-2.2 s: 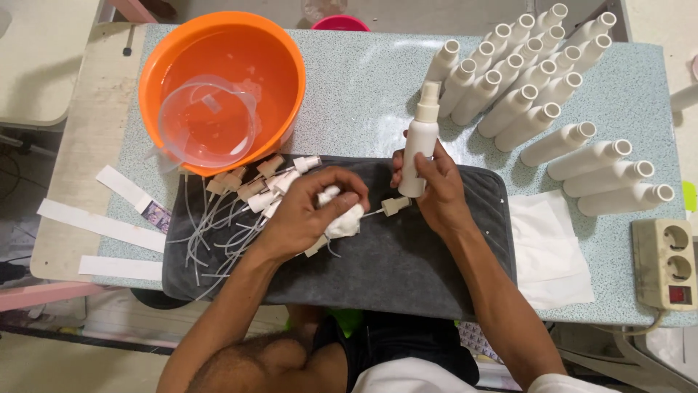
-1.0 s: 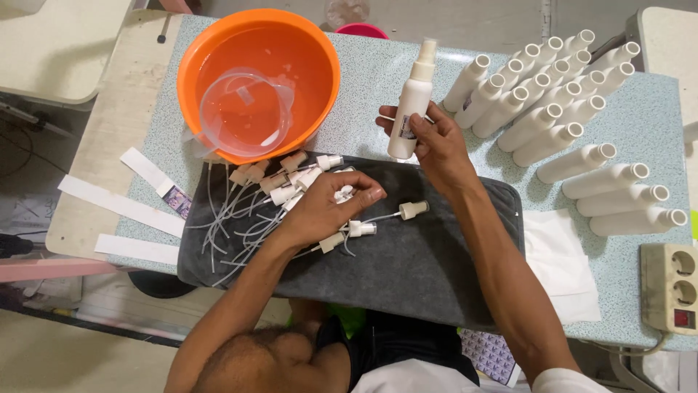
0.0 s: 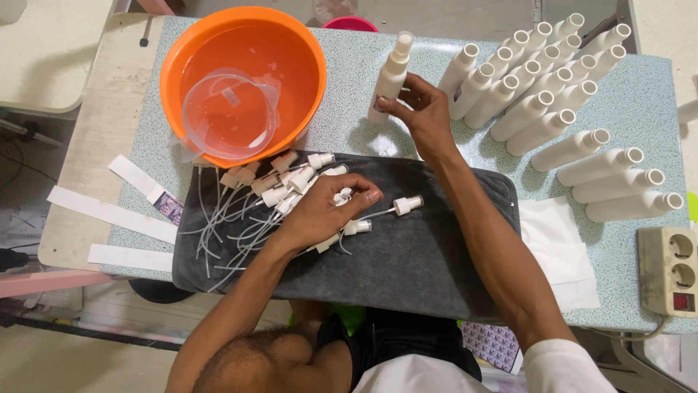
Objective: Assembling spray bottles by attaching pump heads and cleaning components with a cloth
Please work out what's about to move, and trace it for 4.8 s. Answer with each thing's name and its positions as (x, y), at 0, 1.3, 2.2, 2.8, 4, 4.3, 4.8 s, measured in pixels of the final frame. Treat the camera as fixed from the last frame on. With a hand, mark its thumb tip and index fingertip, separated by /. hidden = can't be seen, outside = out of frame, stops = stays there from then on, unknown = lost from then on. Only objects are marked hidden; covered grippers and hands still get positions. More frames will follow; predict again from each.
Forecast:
white spray bottle with pump head: (389, 83) (371, 47) (367, 45) (361, 34) (372, 44) stops
crumpled white wiping cloth: (342, 198) (345, 202) (350, 205) (352, 206) (352, 207) (348, 206) (331, 188)
left hand: (381, 189)/(384, 195) (378, 200)/(380, 206) (381, 204)/(384, 208) (382, 205)/(385, 210) (381, 206)/(384, 211) (378, 204)/(381, 211) (357, 169)/(367, 191)
right hand: (376, 103)/(385, 73) (375, 76)/(393, 34) (358, 68)/(370, 37) (345, 62)/(364, 37) (397, 68)/(396, 47) (476, 76)/(485, 54) (483, 95)/(496, 58)

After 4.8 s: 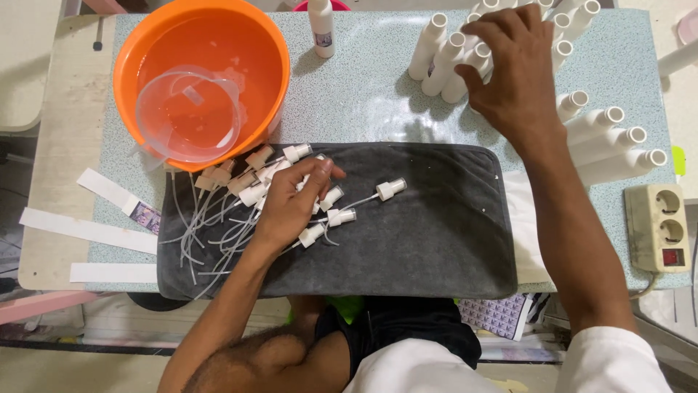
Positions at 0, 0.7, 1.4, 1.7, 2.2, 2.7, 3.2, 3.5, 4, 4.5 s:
crumpled white wiping cloth: (304, 183) (317, 193) (321, 194) (334, 190) (339, 123) (365, 153) (356, 139) (343, 136) (339, 128) (361, 129)
open white plastic bottle: (441, 68) (441, 68) (435, 78) (396, 106) (382, 161) (378, 171) (375, 157) (367, 159) (357, 172) (371, 162)
left hand: (329, 162)/(343, 182) (350, 182)/(355, 188) (354, 186)/(356, 193) (329, 204)/(341, 180) (355, 130)/(350, 112) (375, 151)/(379, 148) (368, 139)/(371, 137) (357, 136)/(363, 132) (348, 132)/(356, 139) (360, 146)/(375, 114)
right hand: (455, 69)/(464, 28) (448, 57)/(460, 28) (435, 64)/(463, 60) (419, 90)/(434, 77) (404, 115)/(383, 117) (377, 204)/(400, 95) (366, 200)/(400, 83) (368, 172)/(368, 140) (356, 173)/(357, 158) (343, 186)/(352, 194)

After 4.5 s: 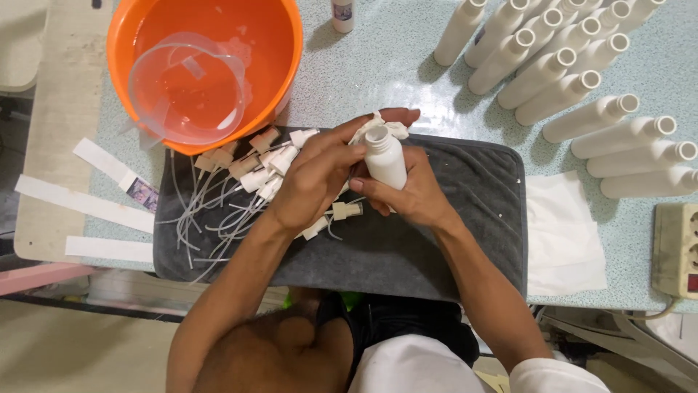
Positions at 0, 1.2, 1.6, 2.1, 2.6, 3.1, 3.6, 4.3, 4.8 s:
crumpled white wiping cloth: (378, 127) (419, 166) (421, 191) (412, 157) (417, 164) (403, 189) (356, 183) (356, 172) (374, 191)
open white plastic bottle: (385, 159) (413, 105) (397, 126) (399, 141) (421, 123) (446, 125) (485, 183) (474, 171) (417, 176)
left hand: (376, 145)/(397, 110) (430, 213)/(425, 125) (425, 238)/(440, 159) (428, 183)/(423, 103) (413, 171)/(409, 115) (388, 195)/(406, 156) (337, 179)/(371, 158) (346, 173)/(356, 154) (361, 193)/(384, 175)
right hand: (352, 183)/(362, 193) (440, 106)/(375, 95) (479, 110)/(367, 126) (462, 109)/(377, 95) (448, 107)/(374, 87) (474, 103)/(425, 62) (515, 199)/(509, 191) (443, 203)/(446, 152) (404, 186)/(399, 162)

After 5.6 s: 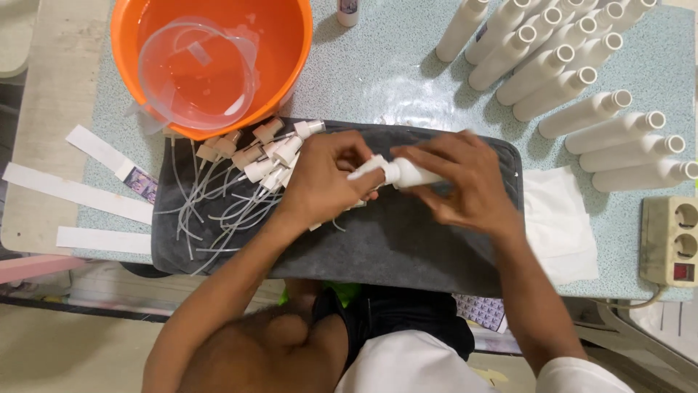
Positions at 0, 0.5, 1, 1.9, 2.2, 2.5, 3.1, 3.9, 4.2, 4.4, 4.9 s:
crumpled white wiping cloth: (371, 170) (371, 173) (373, 136) (395, 159) (400, 160) (417, 175) (352, 151) (364, 191) stops
open white plastic bottle: (416, 172) (410, 170) (408, 157) (429, 157) (433, 151) (443, 128) (460, 118) (420, 99) stops
left hand: (381, 168)/(374, 167) (388, 173)/(375, 176) (373, 140)/(369, 139) (394, 156)/(388, 164) (407, 156)/(397, 167) (412, 170)/(407, 177) (343, 159)/(364, 137) (385, 193)/(379, 180) (383, 196)/(375, 176) (384, 193)/(374, 177) (375, 190)/(370, 191)
right hand: (405, 186)/(396, 154) (420, 159)/(396, 154) (387, 174)/(399, 128) (429, 177)/(420, 109) (451, 156)/(418, 103) (464, 135)/(438, 92) (449, 127)/(464, 88) (402, 111)/(421, 76) (405, 107)/(430, 72) (404, 109)/(426, 73) (419, 130)/(449, 78)

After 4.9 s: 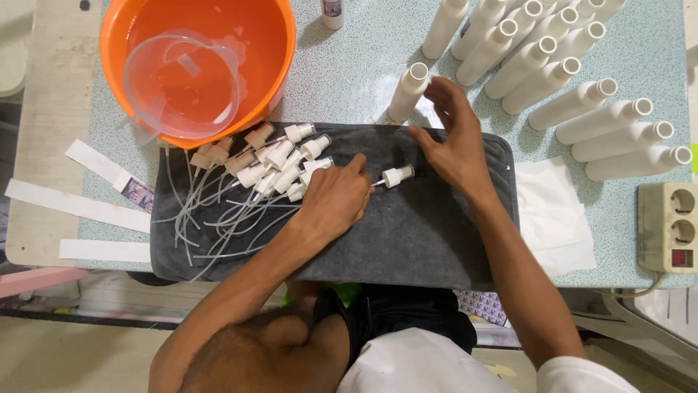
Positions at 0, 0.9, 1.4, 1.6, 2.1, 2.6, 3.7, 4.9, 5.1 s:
crumpled white wiping cloth: (360, 190) (363, 188) (368, 186) (367, 175) (367, 175) hidden (338, 178) (338, 124) (369, 140)
white pump head with tube: (393, 177) (383, 187) (395, 191) (390, 179) (392, 182) (395, 186) (389, 175) (379, 169) (379, 169)
small clear plastic cap: (407, 171) hidden hidden hidden hidden hidden (344, 151) (391, 147) (402, 146)
left hand: (367, 190)/(363, 191) (401, 182)/(373, 178) (389, 167)/(369, 200) (377, 149)/(364, 188) (379, 147)/(375, 188) (376, 157)/(371, 191) (340, 119)/(336, 170) (340, 147)/(345, 115) (350, 148)/(385, 130)
right hand: (406, 129)/(433, 76) (381, 213)/(373, 145) (384, 202)/(372, 162) (374, 188)/(370, 153) (384, 191)/(381, 170) (384, 199)/(378, 176) (383, 188)/(385, 167) (378, 155)/(392, 136) (392, 159)/(404, 135)

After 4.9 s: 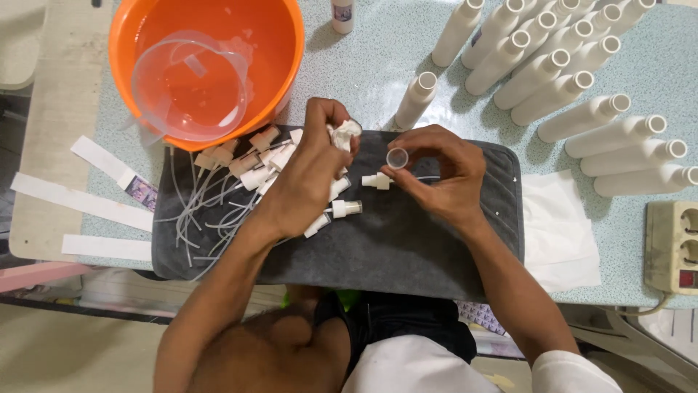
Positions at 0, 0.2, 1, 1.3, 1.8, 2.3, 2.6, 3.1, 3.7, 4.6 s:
crumpled white wiping cloth: (344, 134) (375, 152) (378, 148) (374, 168) (372, 169) (381, 159) (372, 172) (377, 167) (380, 176) (380, 176)
small clear plastic cap: (397, 158) (408, 157) (409, 153) (400, 166) (395, 167) (400, 160) (389, 173) (394, 166) (393, 176) (389, 176)
left hand: (345, 157)/(351, 125) (355, 159)/(391, 143) (386, 157)/(386, 133) (369, 169)/(386, 164) (375, 169)/(378, 172) (378, 161)/(382, 147) (366, 172)/(367, 163) (375, 173)/(379, 152) (370, 180)/(371, 179) (370, 177)/(370, 181)
right hand: (383, 166)/(397, 147) (397, 170)/(410, 146) (395, 166)/(411, 140) (388, 183)/(401, 154) (389, 173)/(391, 159) (399, 162)/(399, 149) (379, 183)/(389, 164) (390, 170)/(391, 155) (385, 183)/(390, 163) (379, 186)/(381, 168)

